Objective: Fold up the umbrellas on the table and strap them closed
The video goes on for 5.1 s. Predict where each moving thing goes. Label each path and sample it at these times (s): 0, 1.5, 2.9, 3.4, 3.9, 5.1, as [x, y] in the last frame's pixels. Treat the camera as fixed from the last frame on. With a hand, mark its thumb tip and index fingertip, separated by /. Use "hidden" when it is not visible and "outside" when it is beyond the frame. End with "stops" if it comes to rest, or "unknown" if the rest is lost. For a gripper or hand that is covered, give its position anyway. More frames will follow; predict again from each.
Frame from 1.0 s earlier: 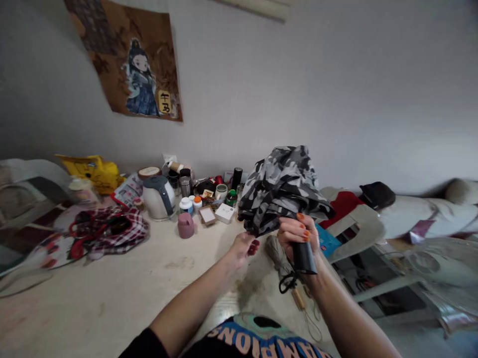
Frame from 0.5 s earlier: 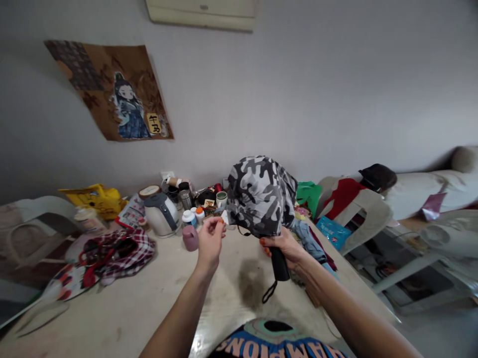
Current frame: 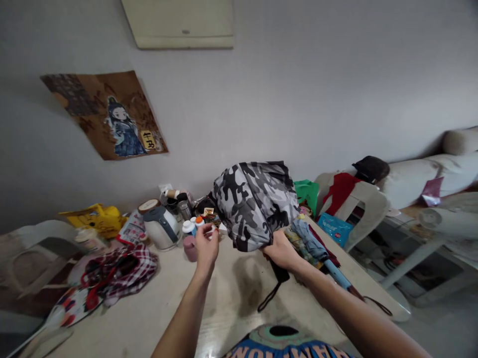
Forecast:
grey camouflage umbrella: [255, 207] [245, 226] [227, 244] [232, 257] [235, 265] [228, 243]
right hand: [263, 250]/[267, 256] [256, 264]/[265, 267] [260, 287]/[254, 273] [266, 309]/[260, 296] [295, 255]/[278, 221] [264, 285]/[257, 269]

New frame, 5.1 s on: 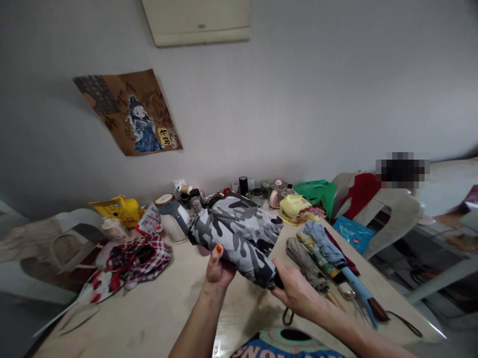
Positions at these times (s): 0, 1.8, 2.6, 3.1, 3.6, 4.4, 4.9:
grey camouflage umbrella: [239, 242] [249, 254] [256, 264] [248, 256] [243, 250] [236, 242] [235, 254]
left hand: [220, 244]/[223, 235] [208, 227]/[223, 222] unknown
right hand: [276, 288]/[269, 271] [274, 284]/[267, 270] [273, 299]/[265, 284] [277, 289]/[266, 264] [275, 278]/[266, 237] [272, 292]/[266, 257] [267, 300]/[264, 297]

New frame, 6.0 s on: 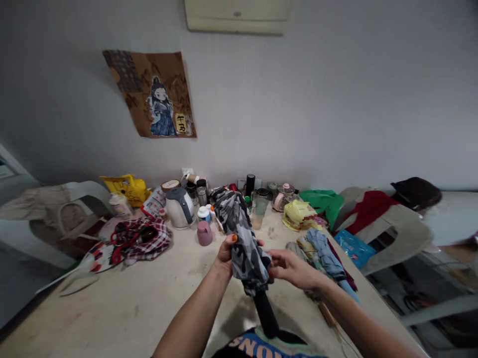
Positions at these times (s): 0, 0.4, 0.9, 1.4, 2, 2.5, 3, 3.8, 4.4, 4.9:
grey camouflage umbrella: [245, 251] [244, 251] [255, 249] [269, 243] [280, 245] [286, 257] [280, 234] [277, 203] [271, 221] [263, 219]
left hand: [235, 238]/[252, 237] [236, 248]/[260, 228] [253, 245]/[265, 238] [277, 247]/[277, 246] [286, 274]/[275, 258] [287, 297]/[290, 280] [287, 266]/[275, 248] [271, 234]/[261, 209] [285, 254]/[278, 233] [272, 251]/[268, 238]
right hand: [272, 270]/[269, 266] [299, 237]/[291, 232] [302, 240]/[312, 262] [269, 252]/[284, 269] [274, 246]/[286, 264] [284, 283]/[287, 302] [279, 247]/[280, 259] [277, 219]/[281, 231] [278, 228]/[283, 239] [282, 234]/[287, 244]

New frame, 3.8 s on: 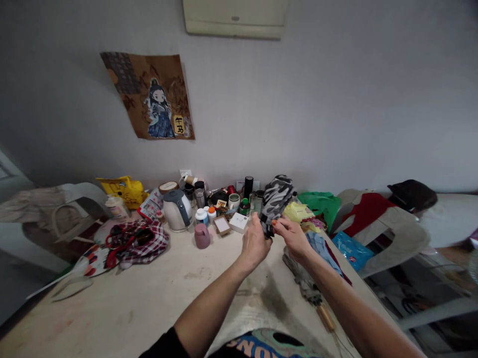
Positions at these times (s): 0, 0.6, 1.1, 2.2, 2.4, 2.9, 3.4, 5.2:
grey camouflage umbrella: [273, 207] [271, 224] [263, 224] [276, 223] [280, 222] [279, 233] [255, 267] [272, 293]
grey umbrella with wooden handle: [302, 276] [302, 276] [302, 276] [302, 276] [302, 276] [302, 276] [302, 276] [317, 261]
left hand: [268, 238]/[258, 213] [281, 259]/[274, 237] [268, 256]/[264, 243] [266, 253]/[263, 228] [265, 254]/[263, 228] [271, 267]/[269, 248] [257, 285]/[257, 273] [285, 272]/[282, 276]
right hand: [273, 223]/[277, 235] [274, 232]/[279, 244] [279, 238]/[283, 248] [280, 243]/[286, 257] [279, 242]/[288, 256] [271, 251]/[271, 254] [278, 286]/[284, 295] [301, 299]/[297, 278]

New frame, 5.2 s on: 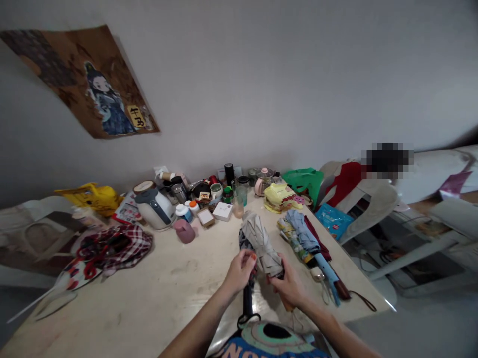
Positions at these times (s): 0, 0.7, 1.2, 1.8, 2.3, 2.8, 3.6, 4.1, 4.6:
grey camouflage umbrella: [246, 249] [246, 249] [246, 249] [246, 249] [246, 249] [239, 262] [232, 260] [236, 251] [212, 247]
grey umbrella with wooden handle: [263, 249] [248, 256] [251, 260] [257, 237] [197, 260] [123, 292] [130, 292] stops
left hand: [256, 256]/[255, 259] [248, 259]/[245, 275] [249, 267]/[248, 284] [208, 347]/[241, 334] [198, 286]/[206, 273] [132, 307]/[113, 292] [235, 292]/[234, 283] [226, 290]/[225, 269] [209, 287]/[221, 287]
right hand: [273, 278]/[270, 258] [262, 298]/[264, 263] [269, 304]/[268, 269] [255, 290]/[255, 293] [204, 331]/[206, 310] [249, 293]/[246, 287] [231, 272]/[234, 273] [236, 258]/[241, 263] [235, 251]/[239, 258]

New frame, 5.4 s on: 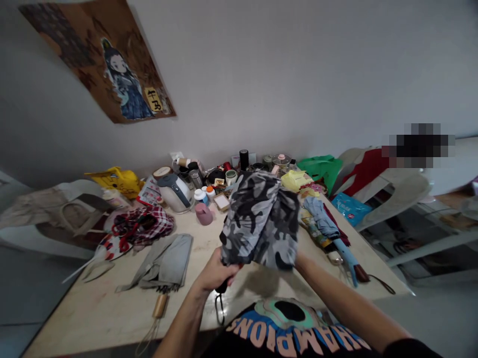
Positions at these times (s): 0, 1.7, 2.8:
grey camouflage umbrella: [258, 223] [198, 268] [198, 268]
light blue umbrella: [322, 220] [317, 205] [291, 219]
left hand: [241, 271]/[234, 272] [256, 256]/[256, 258] [271, 226]/[265, 226]
right hand: [264, 235]/[264, 240] [320, 243]/[321, 247] [295, 261]/[298, 265]

